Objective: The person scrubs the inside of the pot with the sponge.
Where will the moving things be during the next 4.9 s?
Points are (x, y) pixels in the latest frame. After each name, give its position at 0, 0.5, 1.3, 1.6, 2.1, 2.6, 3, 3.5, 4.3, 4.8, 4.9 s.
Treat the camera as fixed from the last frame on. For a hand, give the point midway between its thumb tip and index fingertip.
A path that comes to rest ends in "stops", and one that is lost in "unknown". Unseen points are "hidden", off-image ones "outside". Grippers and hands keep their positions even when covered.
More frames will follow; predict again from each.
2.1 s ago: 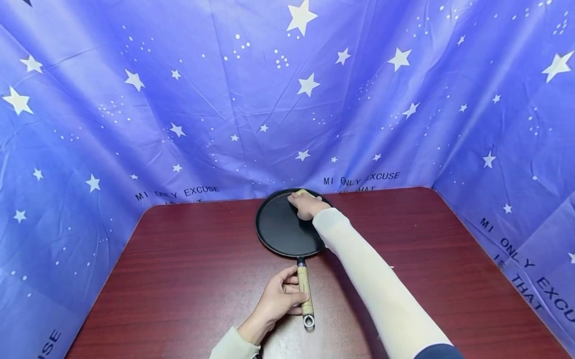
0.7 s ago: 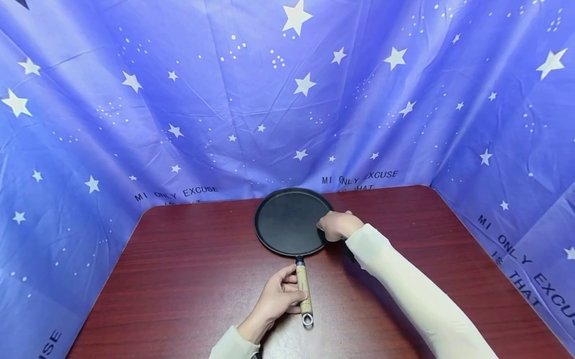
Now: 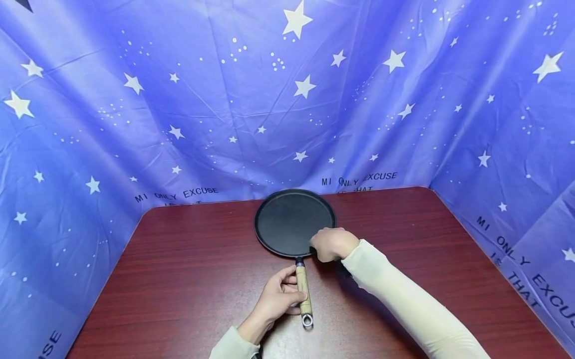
yellow and green sponge: hidden hidden (283, 237) (277, 233) (273, 229) (271, 224) (269, 218) (273, 208) (288, 198) (304, 196) (306, 196)
right hand: (325, 256) (307, 261) (277, 253) (272, 249) (272, 245) (272, 239) (270, 231) (271, 220) (284, 210) (299, 208) (301, 208)

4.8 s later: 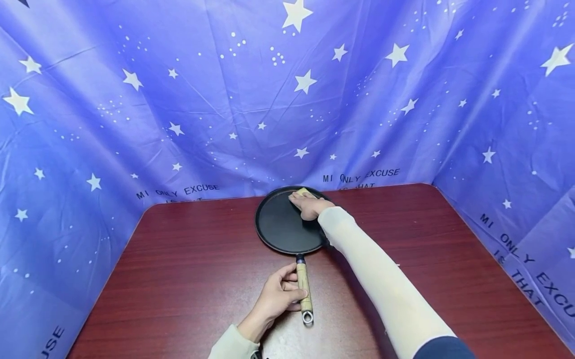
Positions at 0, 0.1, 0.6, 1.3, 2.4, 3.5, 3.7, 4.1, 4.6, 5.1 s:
yellow and green sponge: (305, 193) (307, 193) (315, 199) (322, 210) (307, 233) (278, 231) (275, 227) (271, 220) (271, 211) (278, 200)
right hand: (300, 205) (302, 205) (314, 210) (319, 223) (307, 250) (277, 247) (273, 243) (270, 236) (269, 226) (275, 214)

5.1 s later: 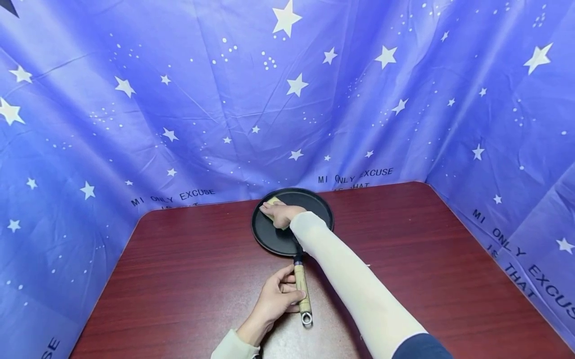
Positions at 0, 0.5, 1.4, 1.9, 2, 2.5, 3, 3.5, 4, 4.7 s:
yellow and green sponge: (274, 202) (283, 199) (308, 196) (316, 203) (320, 214) (322, 216) (315, 225) (301, 235) (285, 236) (272, 229)
right hand: (271, 216) (279, 211) (305, 207) (315, 212) (316, 214) (317, 227) (313, 240) (299, 253) (282, 254) (271, 244)

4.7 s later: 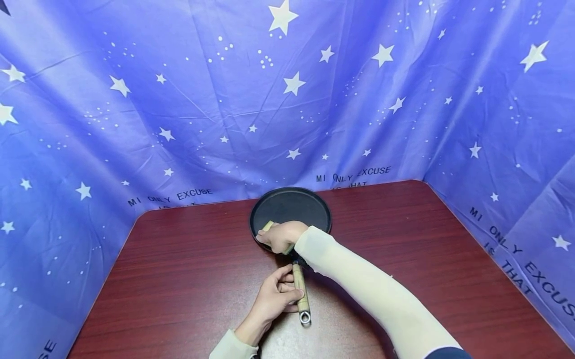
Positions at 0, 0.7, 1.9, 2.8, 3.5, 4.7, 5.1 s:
yellow and green sponge: (270, 228) (267, 215) (291, 198) (311, 203) (313, 213) (287, 232) (272, 229)
right hand: (269, 243) (266, 230) (289, 210) (308, 215) (310, 227) (288, 249) (271, 246)

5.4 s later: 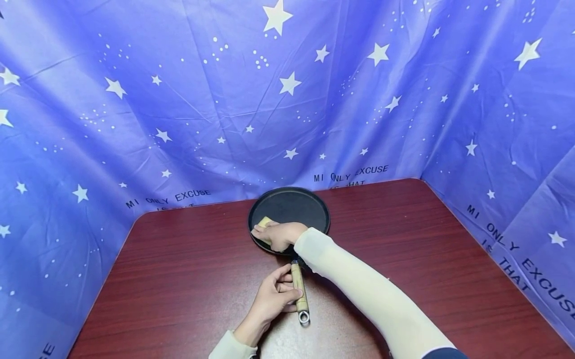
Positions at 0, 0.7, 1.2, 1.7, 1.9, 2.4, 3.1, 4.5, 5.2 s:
yellow and green sponge: (266, 224) (271, 210) (283, 202) (295, 198) (301, 198) (309, 202) (314, 214) (292, 226) (294, 244)
right hand: (265, 241) (267, 223) (278, 217) (292, 210) (298, 209) (307, 213) (299, 232) (282, 238) (291, 247)

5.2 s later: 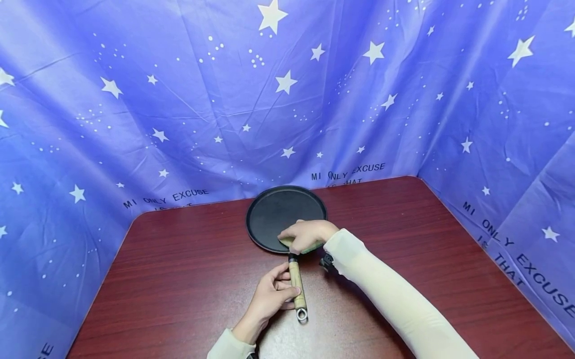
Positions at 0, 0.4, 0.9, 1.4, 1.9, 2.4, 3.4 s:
yellow and green sponge: (291, 242) (303, 248) (307, 245) (311, 244) (337, 259) (351, 264) (358, 268)
right hand: (288, 245) (292, 251) (294, 249) (303, 247) (337, 259) (348, 269) (355, 235)

